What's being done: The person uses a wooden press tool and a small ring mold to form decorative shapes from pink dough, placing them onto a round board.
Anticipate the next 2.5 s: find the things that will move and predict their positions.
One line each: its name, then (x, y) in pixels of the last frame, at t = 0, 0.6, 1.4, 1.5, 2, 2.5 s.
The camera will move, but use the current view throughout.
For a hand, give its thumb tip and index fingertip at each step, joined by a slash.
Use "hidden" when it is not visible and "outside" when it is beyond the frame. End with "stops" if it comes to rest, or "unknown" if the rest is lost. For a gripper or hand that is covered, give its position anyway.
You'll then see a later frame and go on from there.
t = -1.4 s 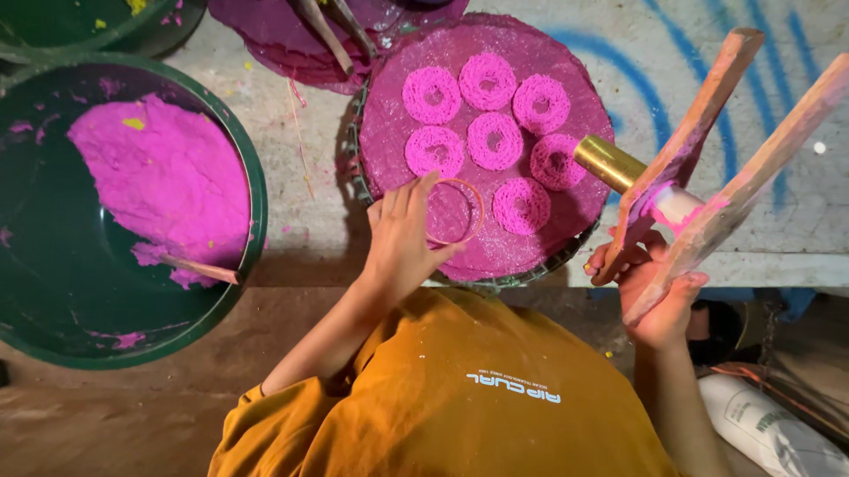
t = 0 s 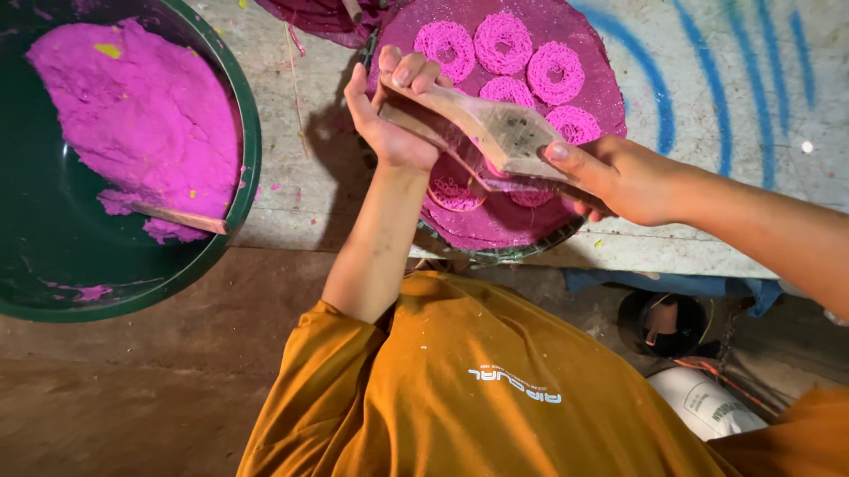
wooden press tool with brass nozzle: (484, 139) (463, 145) (534, 91) (568, 92) (723, 150) (657, 137)
small ring mold: (456, 187) (456, 187) (456, 187) (456, 187) (398, 159) (326, 179)
left hand: (355, 67)/(385, 73) (335, 62)/(365, 76) (454, 183)/(428, 102) (450, 190)/(406, 118) (419, 199)/(351, 124) (356, 199)/(295, 154)
right hand: (550, 145)/(575, 207) (529, 158)/(538, 213) (598, 156)/(570, 170) (626, 158)/(578, 170) (719, 224)/(664, 192) (649, 171)/(678, 181)

